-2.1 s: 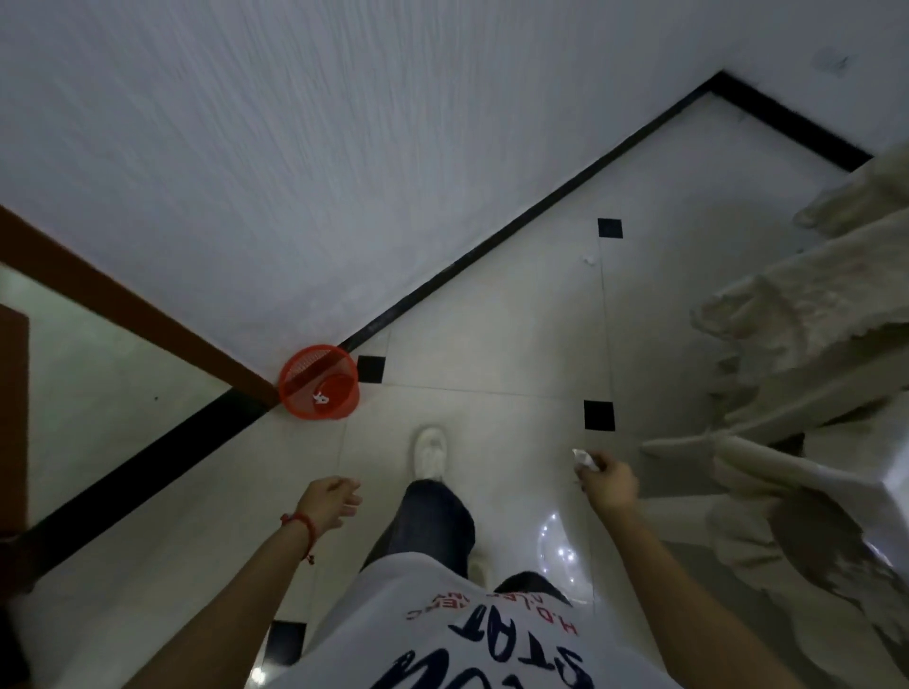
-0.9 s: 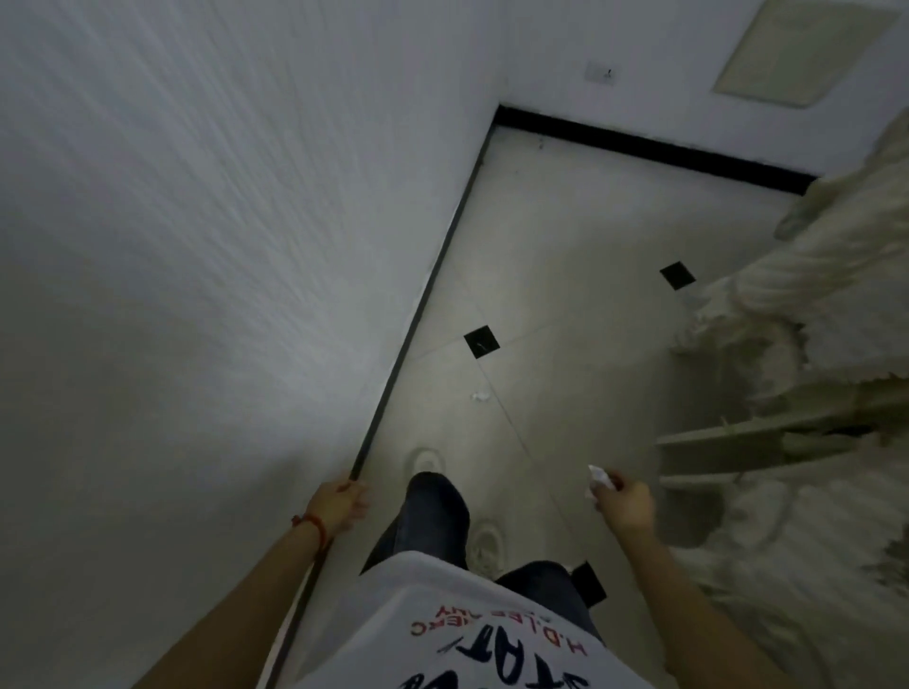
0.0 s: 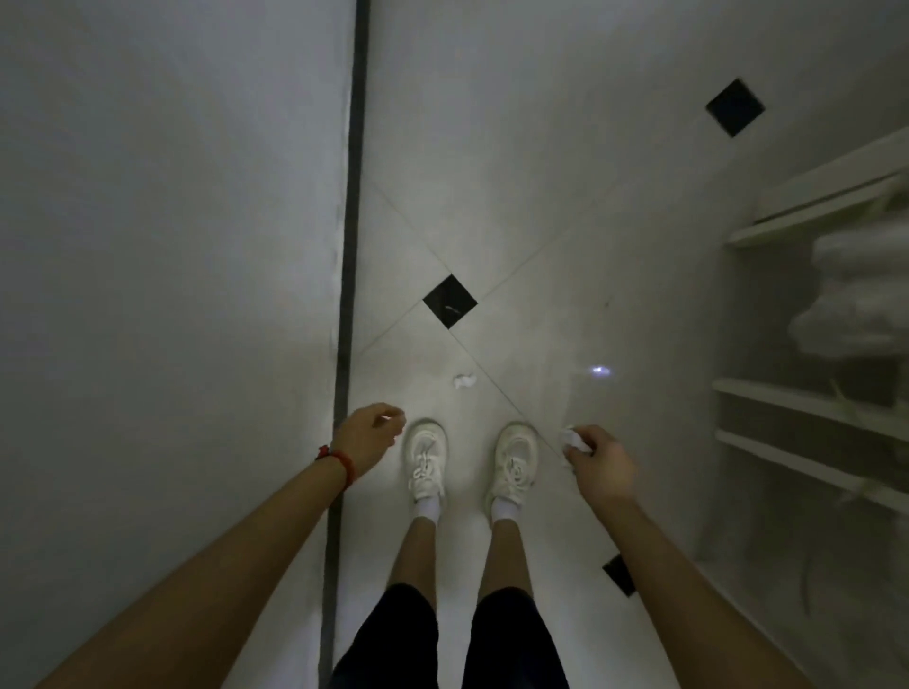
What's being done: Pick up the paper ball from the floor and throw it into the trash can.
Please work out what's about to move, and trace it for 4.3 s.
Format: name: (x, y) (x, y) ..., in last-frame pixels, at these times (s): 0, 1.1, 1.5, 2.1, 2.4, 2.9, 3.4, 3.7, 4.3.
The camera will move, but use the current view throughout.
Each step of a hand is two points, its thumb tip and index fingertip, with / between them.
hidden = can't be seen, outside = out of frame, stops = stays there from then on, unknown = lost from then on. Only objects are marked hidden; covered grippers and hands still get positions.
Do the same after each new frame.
crumpled white paper ball: (574, 440) (527, 421) (533, 383) (546, 306) (459, 338) (333, 581) outside outside outside
small twisted white paper scrap: (464, 381) (471, 385) (434, 352) (273, 396) (134, 629) outside outside outside outside
left hand: (398, 419)/(402, 418) (463, 385)/(463, 387) (430, 363)/(432, 363) (285, 416)/(290, 423) (174, 626)/(183, 641) outside outside outside outside
right hand: (570, 447)/(564, 439) (505, 413)/(503, 404) (511, 372)/(508, 361) (523, 339)/(522, 308) (417, 418)/(403, 401) outside outside outside outside

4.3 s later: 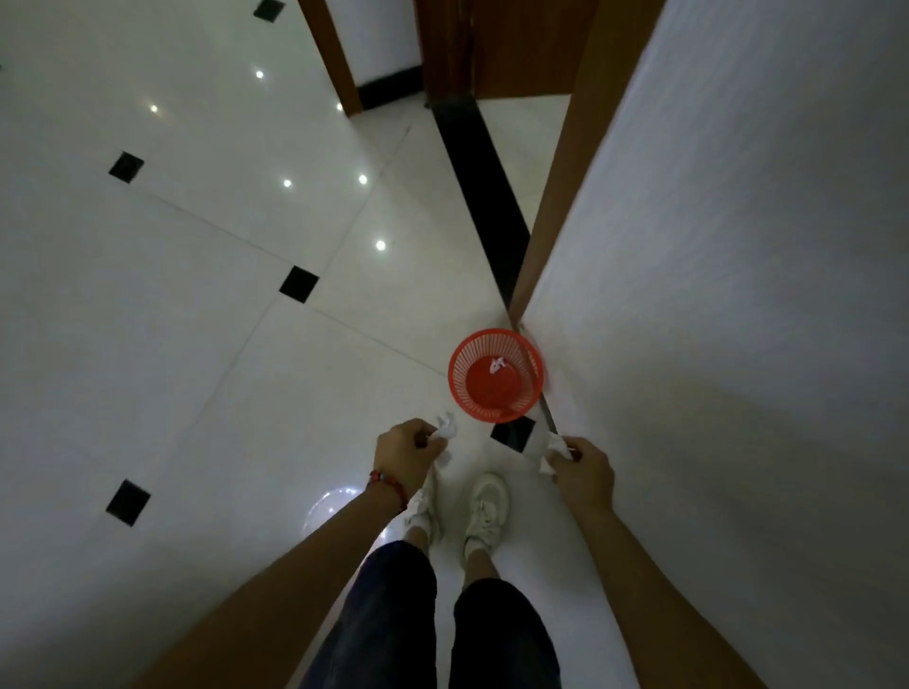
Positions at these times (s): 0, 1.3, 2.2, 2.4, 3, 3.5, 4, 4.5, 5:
crumpled white paper ball: (557, 450) (495, 373) (495, 373) hidden hidden hidden hidden hidden hidden
small twisted white paper scrap: (445, 428) (451, 366) hidden hidden hidden hidden hidden hidden hidden
left hand: (441, 439)/(439, 445) (397, 408)/(393, 406) outside/(31, 589) outside/(2, 582) outside outside outside outside outside
right hand: (550, 450)/(552, 443) (501, 398)/(492, 408) (197, 359)/(216, 359) (137, 343)/(163, 348) outside outside outside outside outside

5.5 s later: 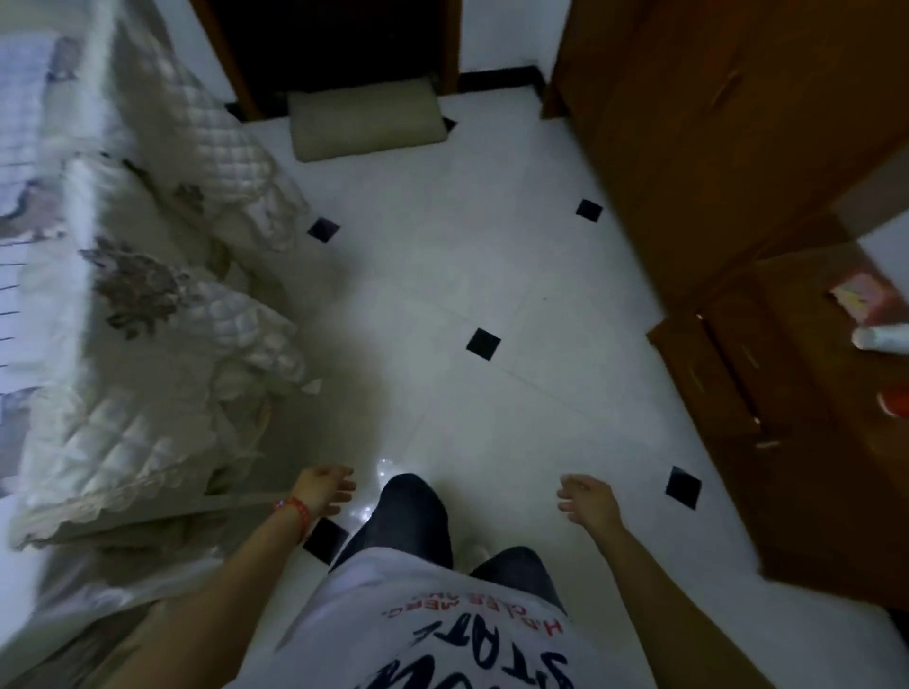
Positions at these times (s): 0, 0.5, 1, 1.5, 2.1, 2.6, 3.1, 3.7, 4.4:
large crumpled white paper piece: (311, 386) (311, 386) (311, 386) (311, 386) (311, 386) (311, 386) (331, 373) (350, 305) (324, 146)
left hand: (348, 469)/(352, 475) (322, 343)/(328, 356) (315, 314)/(325, 326) (355, 312)/(366, 320) (352, 349)/(354, 353) (318, 380)/(304, 391) (331, 374)/(330, 378) (353, 305)/(348, 313) (328, 145)/(331, 159)
right hand: (561, 484)/(556, 483) (460, 297)/(457, 302) (408, 236)/(406, 241) (370, 231)/(373, 239) (374, 302)/(373, 307) (346, 340)/(346, 344) (357, 328)/(357, 331) (378, 245)/(378, 249) (413, 124)/(412, 132)

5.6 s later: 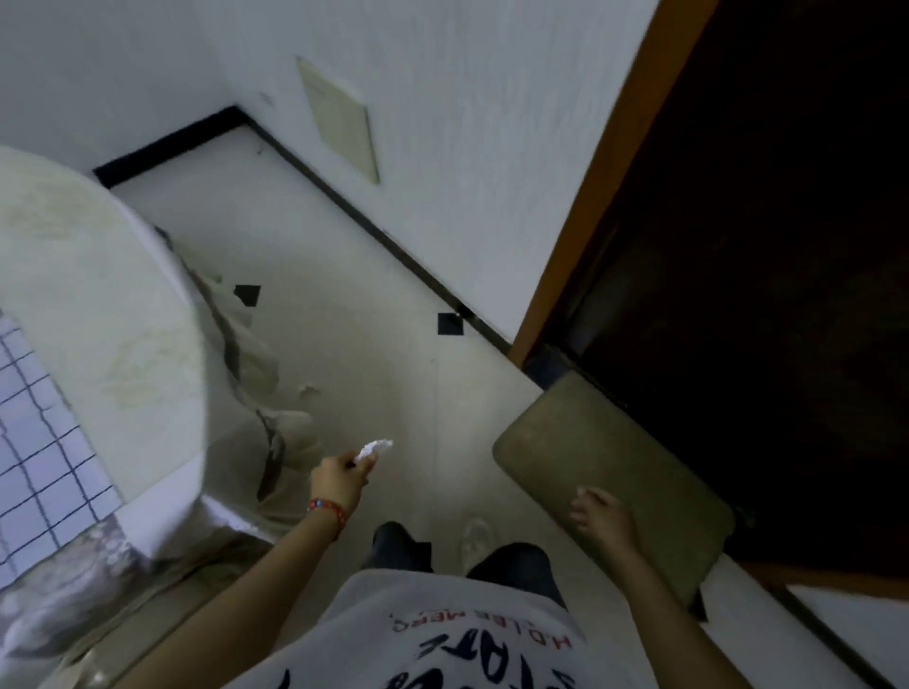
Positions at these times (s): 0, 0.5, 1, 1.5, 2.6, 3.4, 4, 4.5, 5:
large crumpled white paper piece: (374, 450) (315, 322) (262, 237) (267, 272) (318, 394) (311, 334) (266, 201) (190, 136) (90, 60)
small white paper wad: (308, 389) (308, 389) (308, 389) (308, 389) (308, 389) (348, 322) (329, 199) (289, 130) (221, 59)
left hand: (373, 449)/(374, 468) (320, 333)/(326, 348) (273, 249)/(281, 264) (277, 293)/(288, 292) (324, 406)/(326, 400) (317, 347)/(321, 343) (275, 222)/(284, 224) (204, 165)/(215, 166) (110, 94)/(117, 94)
right hand: (578, 497)/(571, 500) (467, 304)/(469, 309) (393, 225)/(395, 233) (328, 248)/(329, 256) (318, 384)/(300, 386) (342, 319)/(342, 320) (322, 194)/(321, 195) (280, 125)/(282, 129) (212, 54)/(219, 61)

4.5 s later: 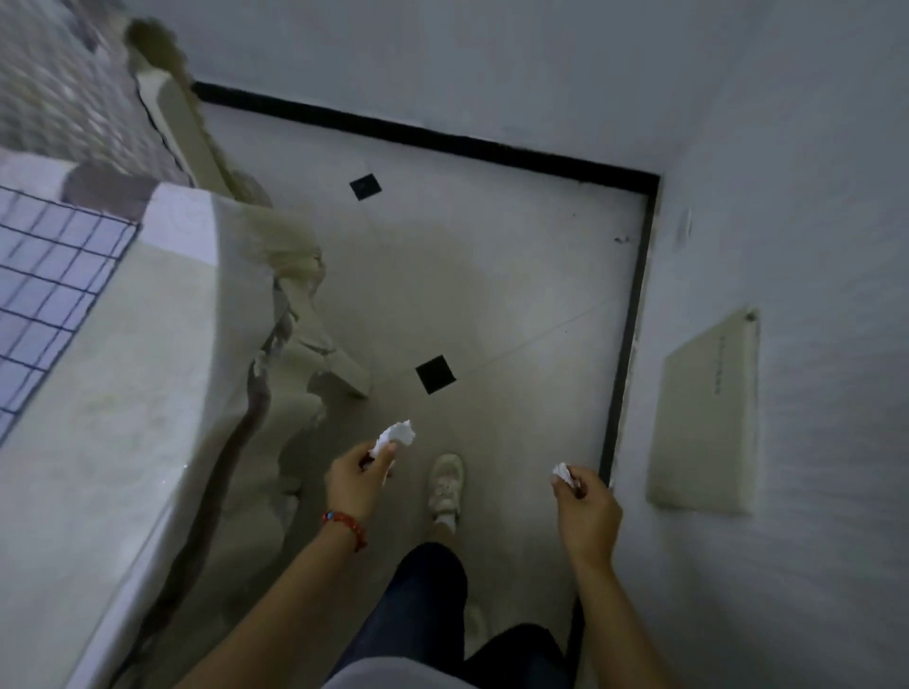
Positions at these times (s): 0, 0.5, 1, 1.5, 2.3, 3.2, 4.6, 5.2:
large crumpled white paper piece: (393, 436) (420, 233) (405, 144) (312, 79) outside outside outside (4, 3)
small white paper wad: (564, 475) (614, 275) (575, 73) outside outside outside outside outside
left hand: (391, 446)/(392, 473) (419, 244)/(416, 262) (407, 155)/(418, 159) (317, 87)/(330, 93) (80, 1)/(92, 1) outside outside outside/(7, 15)
right hand: (557, 468)/(553, 476) (605, 273)/(602, 289) (567, 72)/(573, 87) outside outside outside outside outside

